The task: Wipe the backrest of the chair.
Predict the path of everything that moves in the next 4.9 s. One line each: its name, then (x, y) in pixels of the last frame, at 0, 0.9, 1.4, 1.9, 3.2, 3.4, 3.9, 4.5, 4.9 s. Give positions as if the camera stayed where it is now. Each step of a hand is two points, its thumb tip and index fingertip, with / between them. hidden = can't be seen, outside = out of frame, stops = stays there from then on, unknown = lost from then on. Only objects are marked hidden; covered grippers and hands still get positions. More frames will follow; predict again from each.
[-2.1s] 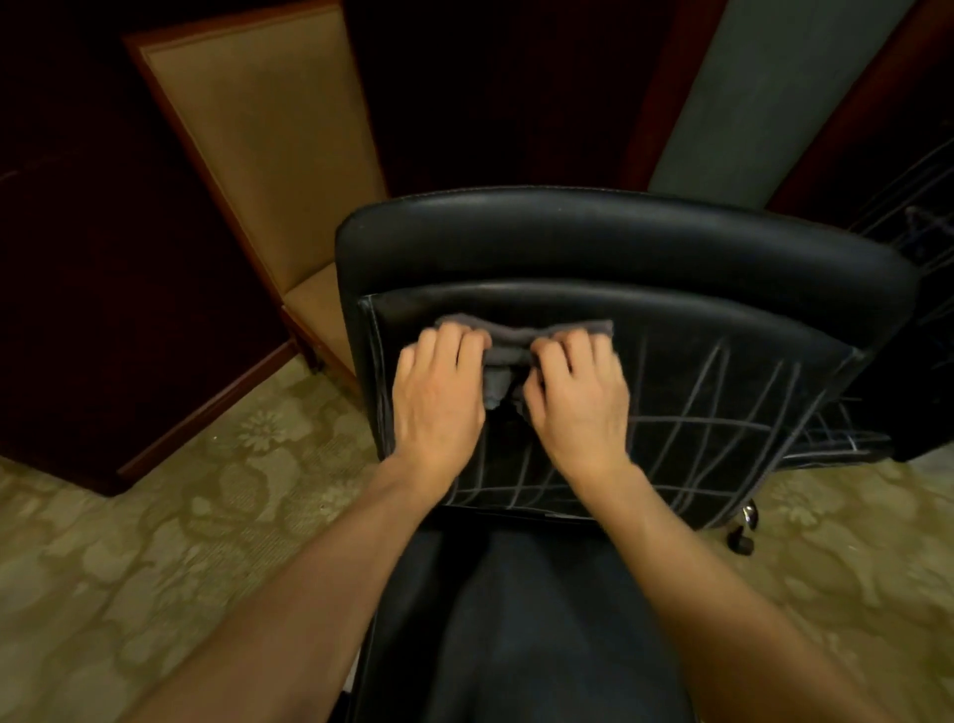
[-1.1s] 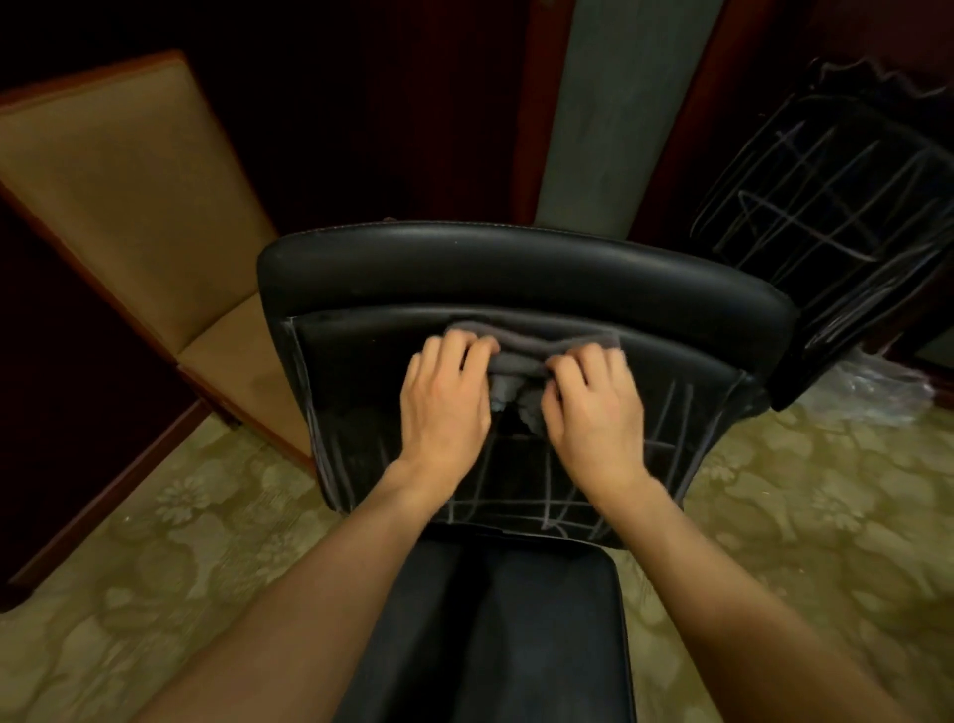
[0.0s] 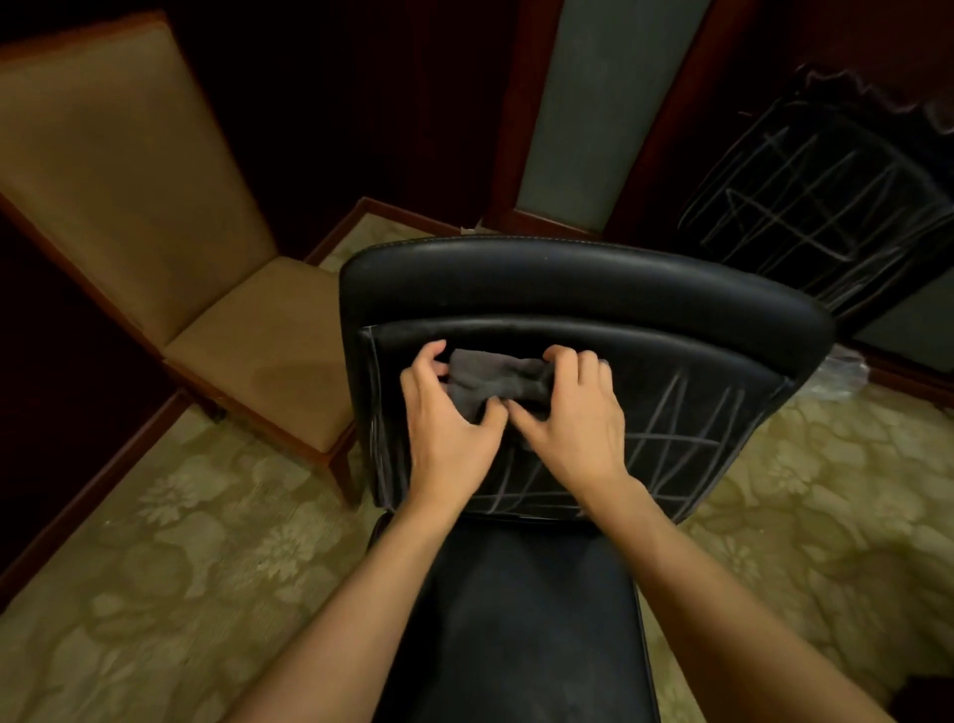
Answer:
gray cloth: (496, 382) (566, 481) (627, 500) (648, 469) (709, 402) (708, 406) (697, 400) (736, 374) (748, 390)
left hand: (499, 397)/(447, 340) (511, 378)/(523, 411) (591, 443)/(586, 468) (618, 454)/(612, 412) (688, 415)/(681, 388) (677, 426)/(686, 396) (660, 429)/(674, 394) (705, 386)/(715, 367) (709, 399)/(723, 384)
right hand: (510, 400)/(549, 356) (593, 445)/(560, 433) (657, 494)/(640, 455) (681, 472)/(691, 481) (731, 431)/(754, 400) (740, 421)/(755, 396) (718, 427)/(733, 399) (753, 400)/(759, 376) (767, 416)/(769, 397)

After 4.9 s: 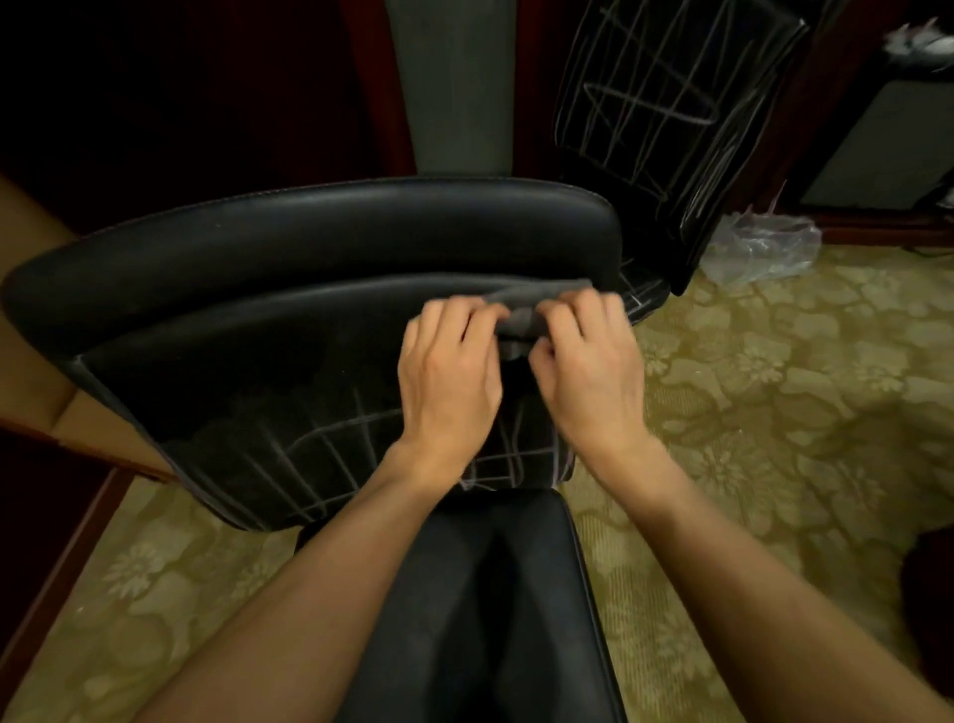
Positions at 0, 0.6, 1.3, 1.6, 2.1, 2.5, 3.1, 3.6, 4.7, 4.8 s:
gray cloth: (522, 313) (495, 314) (429, 392) (388, 340) (350, 391) (321, 423) (277, 436) (238, 428) (258, 400) (266, 404)
left hand: (481, 338)/(491, 316) (460, 347)/(466, 323) (397, 425)/(405, 402) (350, 370)/(356, 354) (318, 415)/(320, 396) (294, 455)/(294, 430) (250, 467)/(253, 444) (212, 463)/(213, 436) (230, 430)/(237, 415) (238, 431)/(245, 416)
right hand: (552, 336)/(551, 314) (532, 328)/(530, 313) (460, 405)/(455, 395) (421, 356)/(422, 341) (377, 395)/(381, 386) (348, 429)/(348, 418) (300, 442)/(301, 432) (265, 442)/(262, 429) (282, 409)/(284, 394) (291, 413)/(292, 397)

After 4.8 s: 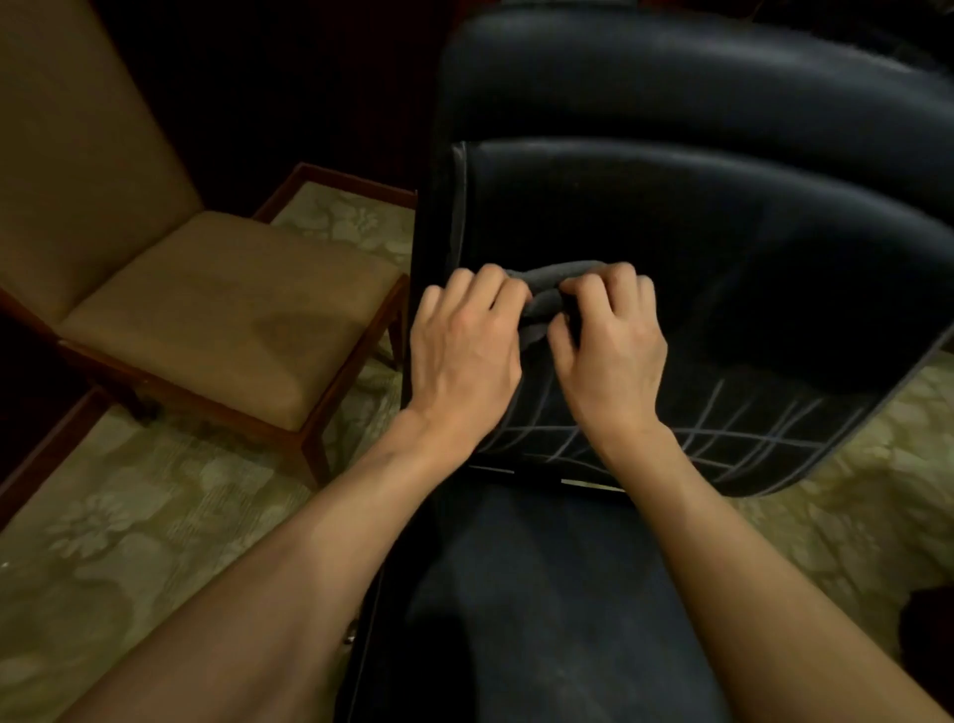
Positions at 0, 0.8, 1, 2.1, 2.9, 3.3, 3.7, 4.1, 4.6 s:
gray cloth: (544, 294) (589, 306) (553, 393) (550, 415) (664, 369) (664, 421) (793, 361) (832, 362) (853, 374)
left hand: (502, 320)/(513, 304) (540, 325)/(553, 314) (522, 411)/(525, 403) (519, 441)/(529, 432) (629, 395)/(633, 382) (636, 439)/(643, 426) (745, 374)/(764, 364) (782, 371)/(798, 361) (801, 381)/(819, 372)
right hand: (565, 313)/(575, 293) (613, 331)/(614, 310) (581, 405)/(579, 403) (575, 430)/(581, 429) (684, 386)/(698, 389) (683, 435)/(686, 437) (802, 389)/(819, 383) (850, 385)/(867, 375) (872, 400)/(885, 394)

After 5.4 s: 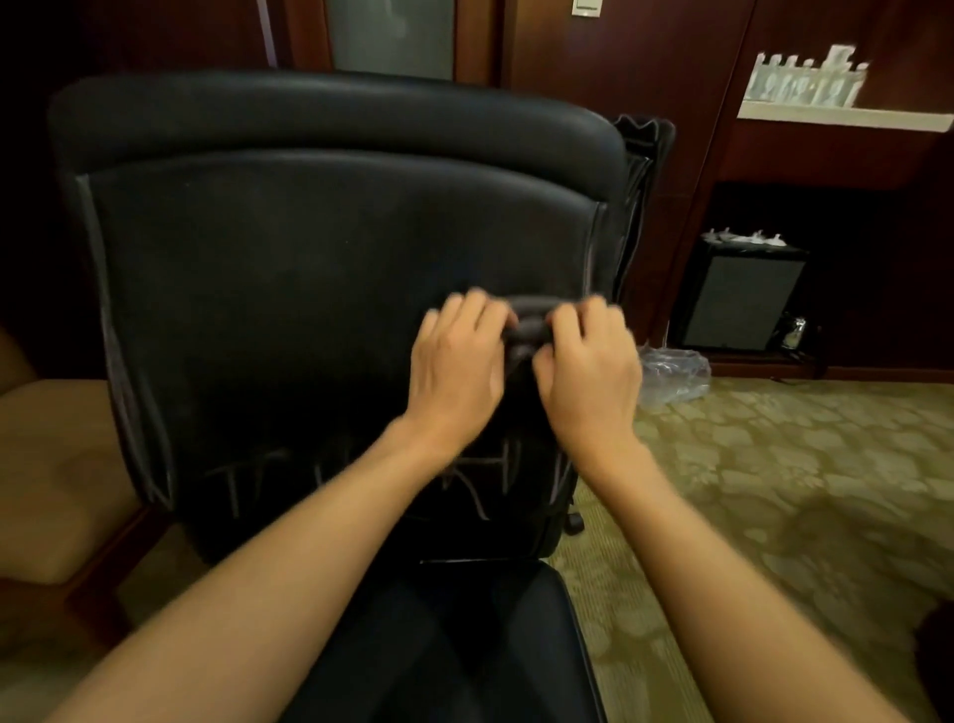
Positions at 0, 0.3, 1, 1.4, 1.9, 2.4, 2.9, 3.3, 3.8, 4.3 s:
gray cloth: (528, 322) (507, 440) (472, 381) (445, 458) (399, 480) (330, 485) (261, 404) (191, 349) (155, 382) (224, 523)
left hand: (492, 345)/(502, 331) (477, 458)/(484, 450) (441, 409)/(445, 394) (414, 473)/(419, 468) (363, 497)/(371, 490) (298, 515)/(303, 501) (227, 437)/(229, 421) (156, 386)/(160, 365) (122, 422)/(126, 405) (189, 553)/(199, 542)
right hand: (555, 349)/(564, 330) (533, 459)/(538, 458) (504, 394)/(509, 391) (471, 473)/(477, 468) (426, 492)/(427, 484) (359, 496)/(358, 486) (289, 414)/(290, 401) (227, 363)/(231, 350) (193, 395)/(199, 382) (259, 529)/(258, 526)

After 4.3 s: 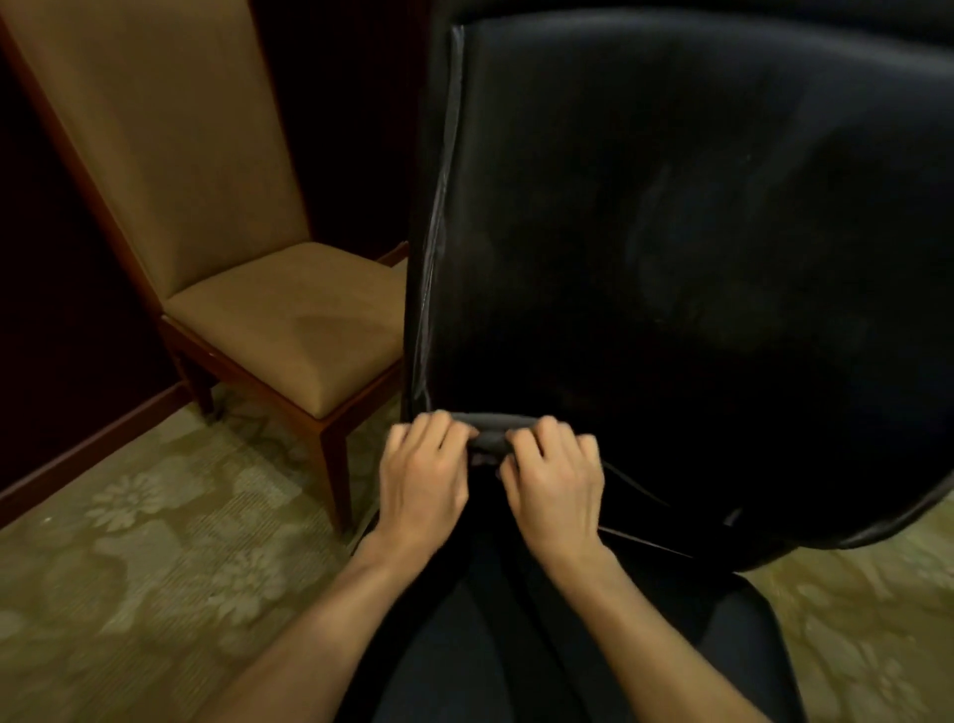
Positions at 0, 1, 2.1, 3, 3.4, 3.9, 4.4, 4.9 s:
gray cloth: (490, 435) (542, 452) (811, 456) (669, 497) (682, 530) (670, 524) (679, 529) (775, 571)
left hand: (457, 451)/(466, 444) (512, 466)/(519, 455) (783, 451)/(781, 444) (651, 490)/(647, 488) (643, 524)/(646, 508) (654, 522)/(655, 532) (673, 529)/(669, 527) (749, 578)/(745, 554)
right hand: (517, 453)/(521, 452) (575, 468)/(571, 472) (788, 492)/(816, 490) (651, 515)/(665, 514) (696, 553)/(711, 546) (680, 550)/(692, 536) (699, 536)/(706, 540) (794, 576)/(802, 570)

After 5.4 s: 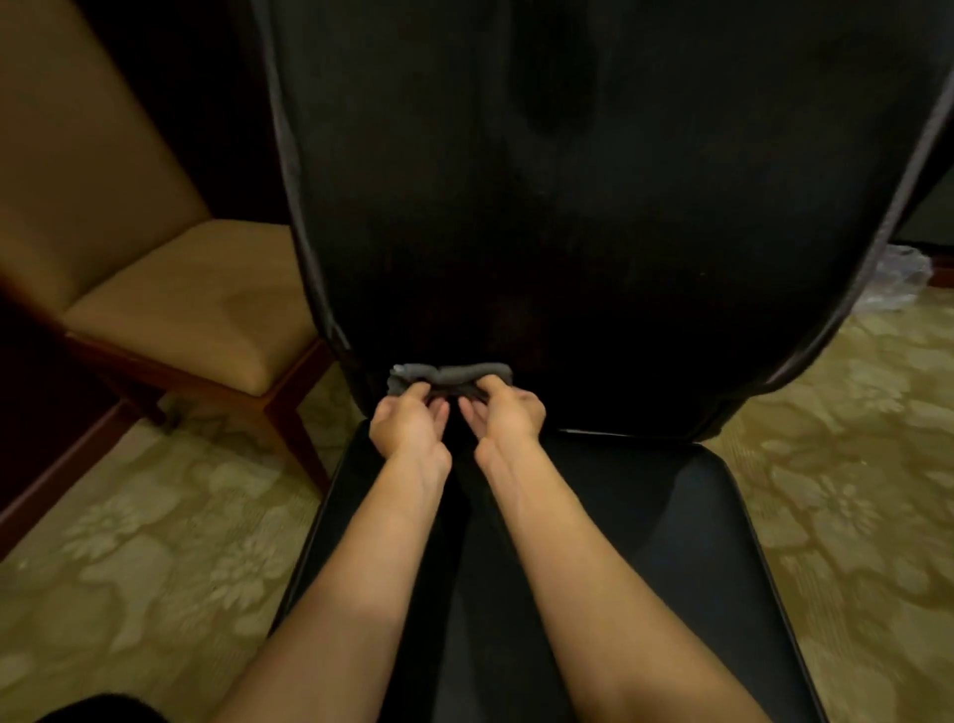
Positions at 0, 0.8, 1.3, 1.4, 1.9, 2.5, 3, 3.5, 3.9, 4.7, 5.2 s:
gray cloth: (450, 380) (335, 418) (411, 359) (429, 379) (542, 340) (595, 362) (427, 317) (179, 242) (54, 213) outside outside
black leather office chair: (574, 298) (429, 287) (465, 277) (465, 276) (465, 276) (465, 276) (465, 276) (391, 272) (335, 284) (209, 164) (209, 164)
left hand: (427, 389)/(419, 386) (309, 442)/(297, 432) (375, 377)/(369, 375) (399, 393)/(396, 394) (510, 348)/(507, 367) (564, 364)/(550, 381) (386, 331)/(389, 365) (140, 271)/(137, 335) outside outside outside
right hand: (475, 382)/(488, 382) (368, 405)/(382, 404) (454, 354)/(476, 355) (468, 368)/(488, 373) (580, 341)/(595, 344) (624, 368)/(642, 367) (471, 307)/(487, 297) (245, 213)/(250, 183) (162, 273)/(126, 188) outside outside

